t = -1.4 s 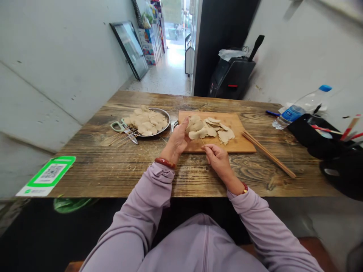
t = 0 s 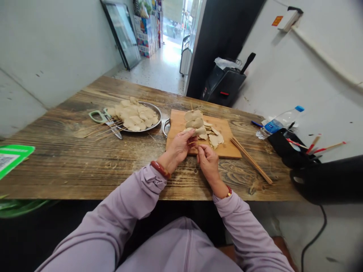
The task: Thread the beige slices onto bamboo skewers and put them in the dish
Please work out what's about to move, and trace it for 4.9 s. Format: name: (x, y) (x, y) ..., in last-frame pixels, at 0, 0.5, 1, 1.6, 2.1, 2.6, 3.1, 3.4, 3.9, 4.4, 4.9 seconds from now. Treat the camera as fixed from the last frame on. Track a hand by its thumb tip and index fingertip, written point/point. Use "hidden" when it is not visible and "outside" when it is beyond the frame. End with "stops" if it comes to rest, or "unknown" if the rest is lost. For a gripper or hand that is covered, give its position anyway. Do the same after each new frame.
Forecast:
bamboo skewer with beige slices: (196, 126) (194, 128) (196, 127) (195, 127) (195, 129) (194, 129) (197, 134) (198, 135) stops
left hand: (197, 130)/(196, 133) (200, 132)/(195, 136) (202, 135)/(197, 143) (201, 135)/(198, 135) (193, 124)/(193, 127) (196, 126)/(193, 128) (198, 130)/(196, 132) (199, 130)/(196, 134) (202, 133)/(199, 133) (202, 134)/(198, 138) (204, 136)/(200, 140)
right hand: (199, 147)/(195, 149) (197, 148)/(194, 151) (199, 148)/(195, 150) (199, 147)/(196, 150) (199, 147)/(195, 150) (197, 148)/(195, 150) (196, 145)/(199, 142) (198, 143)/(199, 141) (200, 143)/(200, 142) stops

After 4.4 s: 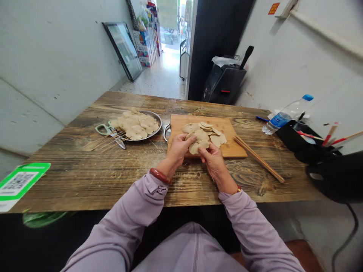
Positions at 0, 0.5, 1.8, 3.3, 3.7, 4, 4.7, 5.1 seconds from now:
bamboo skewer with beige slices: (198, 139) (199, 140) (196, 142) (193, 132) stops
left hand: (200, 136)/(197, 140) (202, 138)/(199, 143) (193, 131)/(188, 136) (196, 134)/(193, 131) (190, 127)/(191, 129) (191, 127)/(191, 129) (194, 129)/(193, 133) (193, 129)/(194, 132)
right hand: (197, 147)/(199, 146) (198, 147)/(200, 147) (195, 151)/(198, 147) (196, 148)/(198, 151) (196, 149)/(198, 153) (194, 151)/(196, 155) stops

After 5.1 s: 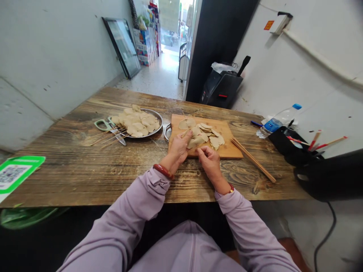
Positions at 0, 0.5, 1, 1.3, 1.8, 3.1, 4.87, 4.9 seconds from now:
bamboo skewer with beige slices: (193, 133) (196, 133) (192, 137) (189, 139) (190, 138) (218, 150) (192, 145) (191, 145)
single beige slice: hidden hidden hidden hidden hidden (194, 138) (173, 121) (173, 121)
left hand: (196, 128)/(196, 132) (203, 140)/(198, 135) (184, 123)/(186, 126) (183, 123)/(182, 125) (187, 124)/(184, 127) (187, 139)/(188, 137) (173, 123)/(173, 122) (173, 122)/(173, 122)
right hand: (197, 148)/(198, 155) (199, 148)/(199, 154) (197, 150)/(197, 156) (194, 153)/(195, 158) (195, 151)/(196, 158) (222, 167)/(218, 169) unknown

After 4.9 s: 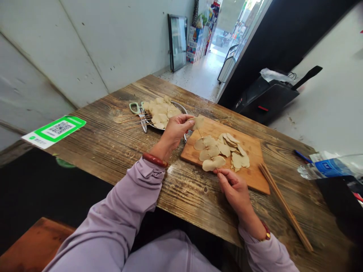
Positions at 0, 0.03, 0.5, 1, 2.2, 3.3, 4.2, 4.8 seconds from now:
single beige slice: (197, 122) (197, 122) (198, 122) (198, 121) (201, 125) (199, 127) (203, 125) (204, 127)
left hand: (197, 123)/(197, 122) (197, 123)/(197, 122) (197, 123)/(197, 121) (197, 123)/(197, 121) (202, 125)/(199, 125) (198, 127)/(195, 129) (201, 126)/(201, 129) (199, 128)/(201, 132)

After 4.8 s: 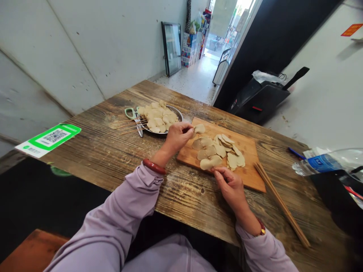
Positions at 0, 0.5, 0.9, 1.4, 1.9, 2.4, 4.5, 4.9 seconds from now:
bamboo skewer with beige slices: (206, 153) (206, 152) (208, 150) (204, 150) (203, 150) (205, 149) (182, 116) (183, 120)
single beige slice: (199, 129) (200, 130) (203, 131) (200, 129) (198, 130) (200, 131) (180, 97) (187, 99)
left hand: (194, 131)/(196, 134) (198, 133)/(197, 137) (203, 133)/(199, 133) (202, 134)/(198, 132) (203, 132)/(199, 130) (199, 126)/(201, 129) (185, 138)/(186, 143) (187, 144)/(185, 143)
right hand: (215, 173)/(210, 173) (213, 171)/(209, 172) (214, 168)/(210, 170) (210, 168)/(206, 170) (209, 169)/(206, 170) (211, 167)/(207, 168) (182, 137)/(179, 140) (179, 146)/(176, 141)

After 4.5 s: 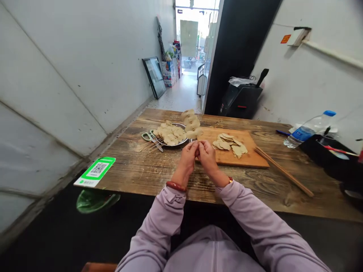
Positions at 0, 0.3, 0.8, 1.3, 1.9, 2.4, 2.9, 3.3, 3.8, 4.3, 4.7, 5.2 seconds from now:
bamboo skewer with beige slices: (192, 127) (194, 129) (172, 132) (172, 134) stops
bundle of bamboo skewers: (284, 172) (284, 172) (284, 172) (284, 172) (284, 172) (284, 172) (284, 172) (281, 167) (282, 174) (235, 155) (240, 153) (242, 153)
left hand: (199, 141)/(201, 144) (202, 145)/(200, 145) (165, 141)/(165, 145) (166, 144)/(167, 146) (161, 145)/(160, 146) (162, 143)/(160, 144) (209, 142)/(205, 140) (217, 144)/(215, 143) (214, 145)/(215, 145) (206, 138)/(204, 140) (212, 142)/(210, 144) (213, 145)/(211, 149)
right hand: (197, 141)/(194, 144) (196, 149)/(192, 146) (217, 173)/(212, 171) (214, 177)/(208, 173) (213, 178)/(208, 173) (211, 176)/(207, 170) (219, 167)/(217, 169) (265, 155)/(266, 148) (268, 158)/(267, 157) (222, 150)/(223, 152) (225, 147)/(227, 149) (223, 149)/(225, 152)

